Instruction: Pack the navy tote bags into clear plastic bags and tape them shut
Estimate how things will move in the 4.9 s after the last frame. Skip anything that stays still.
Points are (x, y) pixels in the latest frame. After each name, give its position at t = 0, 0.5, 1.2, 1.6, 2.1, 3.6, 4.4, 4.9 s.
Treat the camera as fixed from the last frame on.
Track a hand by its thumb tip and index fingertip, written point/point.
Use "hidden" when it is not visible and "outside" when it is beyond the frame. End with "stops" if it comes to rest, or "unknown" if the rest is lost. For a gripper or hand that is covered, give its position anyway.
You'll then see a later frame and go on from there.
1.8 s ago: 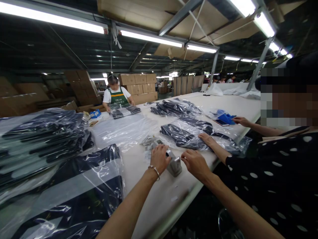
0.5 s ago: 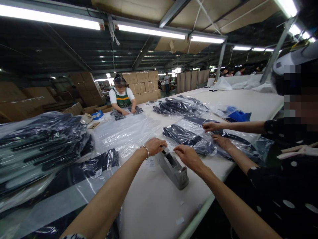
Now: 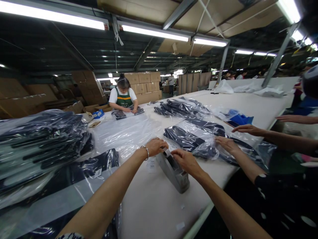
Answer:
left hand: (163, 150)/(167, 150) (164, 152)/(167, 152) (169, 159)/(169, 149) (170, 158)/(169, 149) (170, 155)/(167, 142) (161, 166)/(162, 159) (177, 227)/(175, 209) (176, 228)/(175, 209)
right hand: (175, 155)/(170, 155) (175, 157)/(171, 156) (175, 159)/(172, 159) (177, 163)/(173, 157) (174, 157)/(173, 158) (175, 158)/(174, 160) (186, 170)/(186, 174) (190, 181)/(189, 184)

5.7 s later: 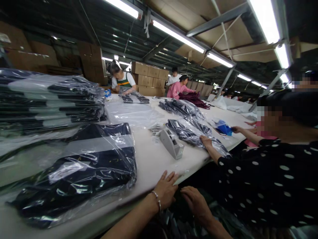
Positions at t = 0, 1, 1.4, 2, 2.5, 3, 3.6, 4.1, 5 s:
navy tote bag in clear plastic: (89, 163) (94, 164) (92, 164) (95, 166) (96, 163) (95, 165) (94, 164) (87, 165) (84, 165)
left hand: (177, 200)/(180, 186) (72, 185)/(65, 171) (82, 185)/(77, 168) (114, 189)/(119, 182) (122, 194)/(124, 181) (123, 192)/(124, 180) (126, 184)/(127, 175) (124, 176)/(128, 176) (123, 174)/(128, 173)
right hand: (183, 192)/(178, 190) (101, 175)/(108, 159) (120, 160)/(118, 155) (126, 185)/(118, 182) (131, 191)/(120, 187) (133, 165)/(133, 167) (135, 182)/(135, 178) (134, 177)/(134, 164) (130, 175)/(133, 162)

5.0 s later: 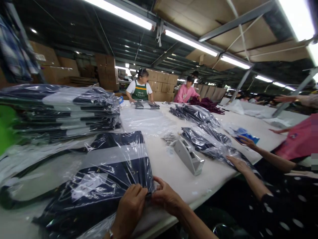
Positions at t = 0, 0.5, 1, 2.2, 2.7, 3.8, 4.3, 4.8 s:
navy tote bag in clear plastic: (102, 178) (110, 167) (113, 164) (110, 175) (107, 176) (105, 175) (106, 178) (109, 180)
right hand: (150, 197)/(150, 178) (147, 194)/(152, 179) (147, 193)/(150, 175) (147, 190)/(150, 172) (147, 190)/(149, 170) (196, 154)/(198, 158) (204, 154)/(205, 157) (202, 174)/(205, 177)

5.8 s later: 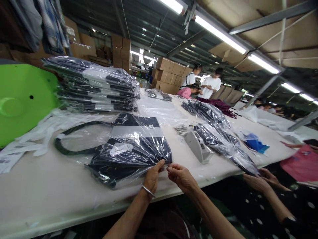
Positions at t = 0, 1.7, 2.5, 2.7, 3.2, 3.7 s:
navy tote bag in clear plastic: (133, 147) (111, 162) (117, 159) (119, 157) (117, 157) (114, 159)
left hand: (164, 159)/(164, 161) (33, 177)/(30, 179) (154, 176)/(159, 166) (154, 178)/(158, 168) (154, 174)/(158, 168) (152, 174)/(157, 169)
right hand: (169, 167)/(171, 167) (160, 156)/(162, 161) (163, 175)/(163, 173) (162, 173)/(163, 170) (162, 173)/(162, 166) (161, 169)/(159, 164)

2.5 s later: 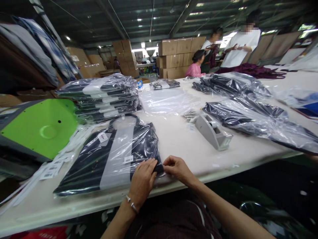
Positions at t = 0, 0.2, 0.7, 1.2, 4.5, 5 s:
right hand: (163, 169)/(165, 167) (163, 167)/(165, 164) (162, 167)/(163, 160) (157, 164)/(159, 158) (222, 129)/(225, 126) (237, 132)/(244, 129)

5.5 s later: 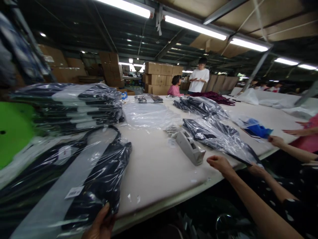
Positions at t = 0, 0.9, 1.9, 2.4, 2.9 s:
navy tote bag in clear plastic: hidden (57, 189) (64, 185) (72, 187) (106, 186)
right hand: (207, 162)/(210, 163) (110, 200)/(123, 194) (111, 206)/(121, 195) (123, 192)/(128, 179) (156, 177)/(154, 170)

